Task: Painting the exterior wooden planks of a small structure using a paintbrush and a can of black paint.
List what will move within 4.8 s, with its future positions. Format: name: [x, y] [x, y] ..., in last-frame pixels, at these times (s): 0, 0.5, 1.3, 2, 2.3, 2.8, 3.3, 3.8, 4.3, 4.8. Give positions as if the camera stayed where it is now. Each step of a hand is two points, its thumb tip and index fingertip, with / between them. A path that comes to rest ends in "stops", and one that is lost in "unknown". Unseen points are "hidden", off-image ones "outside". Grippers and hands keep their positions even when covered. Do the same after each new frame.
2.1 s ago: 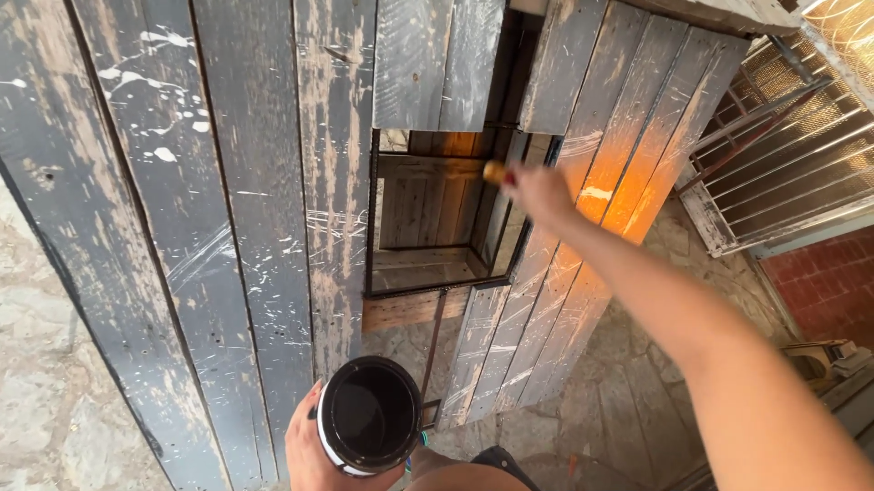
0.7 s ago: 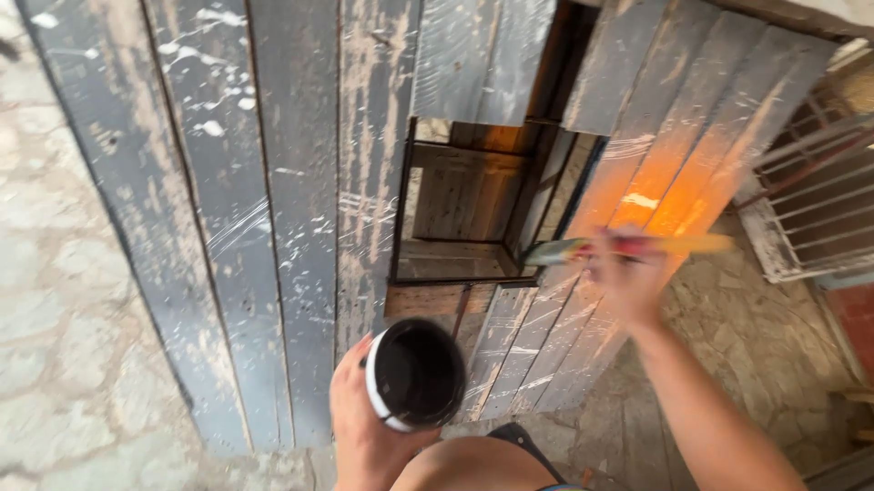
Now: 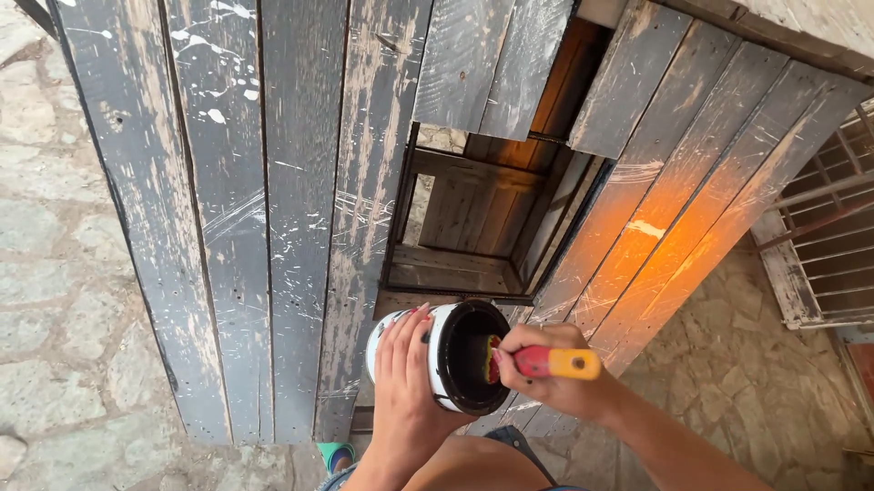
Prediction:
white can of black paint: [444, 356] [446, 327] [426, 331] [392, 356] [393, 356] [388, 358] [382, 369] [365, 383] [379, 384] [374, 381]
paintbrush with red and yellow handle: [533, 361] [584, 303] [553, 257] [529, 264] [525, 261] [522, 255] [508, 255] [532, 255] [556, 324] [538, 335]
left hand: [487, 384]/[431, 323] [493, 359]/[424, 296] [447, 363]/[390, 307] [417, 386]/[353, 337] [416, 389]/[351, 336] [418, 391]/[349, 339] [417, 401]/[342, 349] [405, 415]/[327, 359] [417, 423]/[342, 360] [414, 416]/[351, 355]
right hand: [495, 361]/[513, 369] [576, 312]/[563, 306] [551, 248]/[547, 260] [519, 265]/[525, 280] [516, 266]/[518, 273] [510, 255]/[513, 274] [506, 262]/[513, 270] [534, 259]/[539, 271] [544, 322]/[554, 323] [529, 328]/[532, 333]

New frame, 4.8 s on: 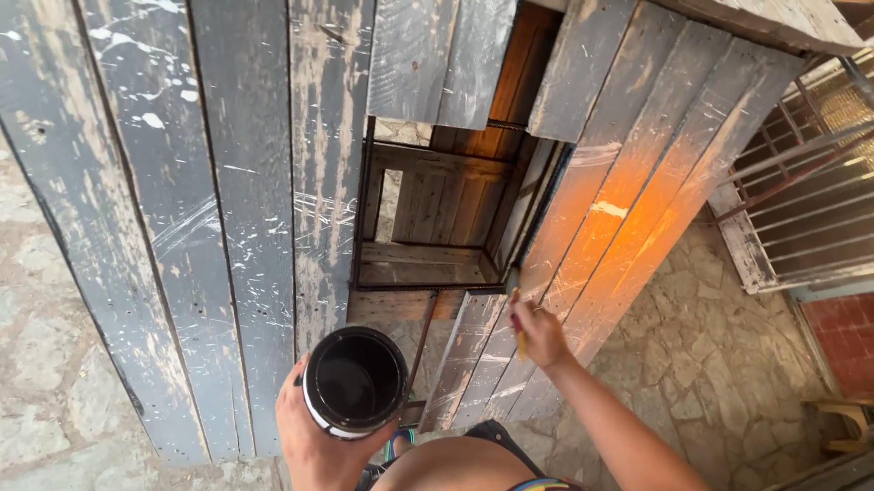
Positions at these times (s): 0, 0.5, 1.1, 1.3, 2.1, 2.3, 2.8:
paintbrush with red and yellow handle: [516, 319] [527, 307] [519, 320] [510, 312] [463, 323] [516, 315] [470, 307]
left hand: [398, 413]/[327, 358] [395, 420]/[316, 362] [392, 430]/[313, 376] [394, 433]/[311, 378] [404, 416]/[327, 353] [397, 409]/[338, 354] [404, 404]/[329, 352]
right hand: [507, 314]/[510, 318] [520, 302]/[521, 306] [509, 321]/[514, 327] [497, 310]/[502, 308] [452, 317]/[453, 319] [508, 306]/[509, 308] [463, 302]/[467, 309]

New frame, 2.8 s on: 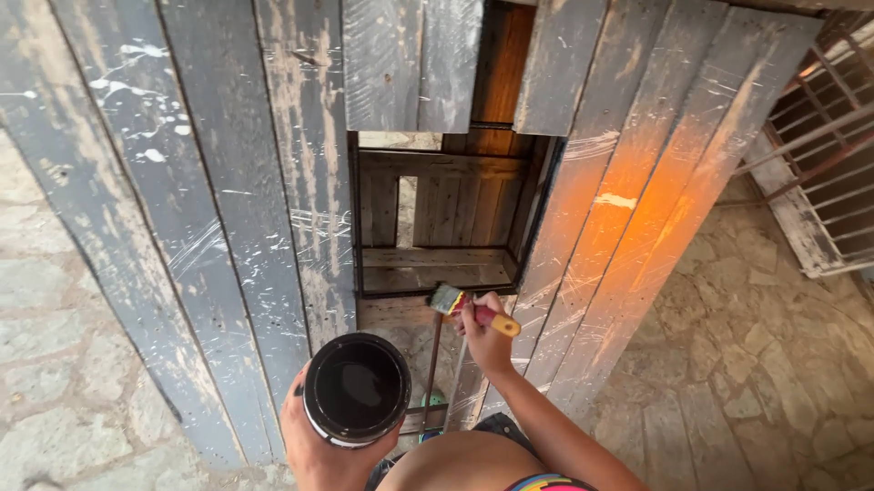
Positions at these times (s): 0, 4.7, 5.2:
paintbrush with red and yellow handle: [474, 311] [440, 312] [444, 347]
right hand: [466, 306]/[471, 312] [427, 316]/[431, 319] [430, 337]/[430, 343]

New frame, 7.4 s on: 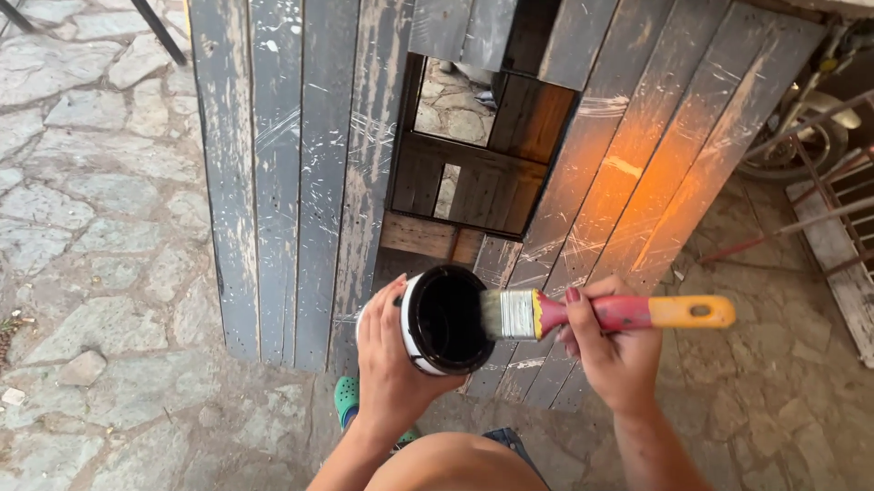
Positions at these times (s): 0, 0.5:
paintbrush with red and yellow handle: [601, 314] [535, 304]
right hand: [575, 297]/[579, 315] [515, 293]/[516, 317]

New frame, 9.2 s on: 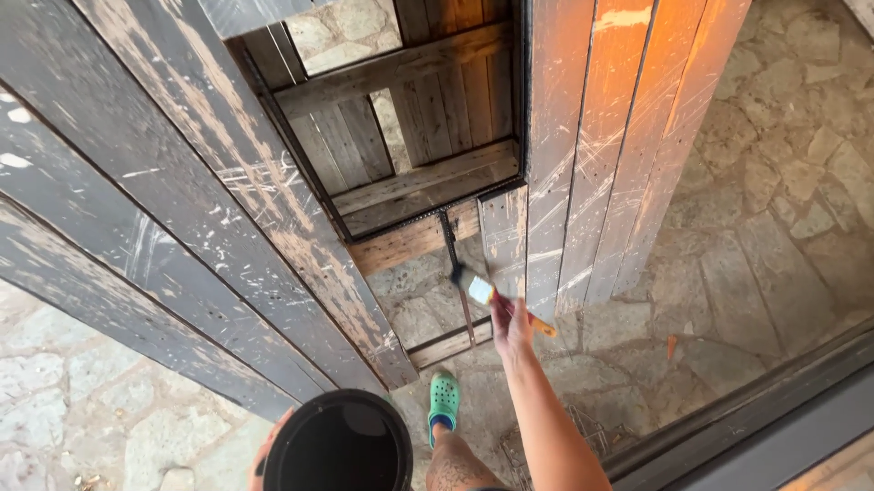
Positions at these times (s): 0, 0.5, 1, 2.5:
paintbrush with red and yellow handle: [503, 303] [511, 320] [683, 336] outside
right hand: [513, 299]/[507, 302] [519, 308]/[514, 310] [702, 329]/[680, 337] outside

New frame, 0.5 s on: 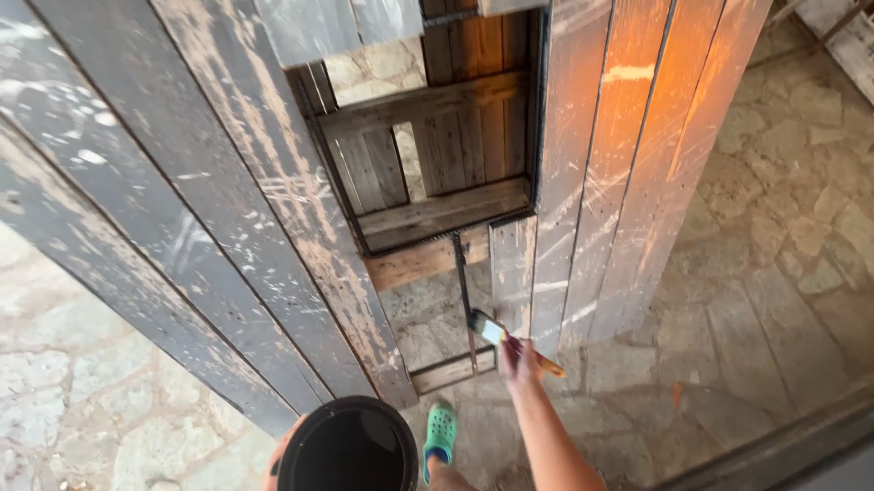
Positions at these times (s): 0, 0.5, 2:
paintbrush with red and yellow handle: [513, 345] [674, 352] outside
right hand: [521, 333]/[517, 335] [691, 346]/[671, 353] outside

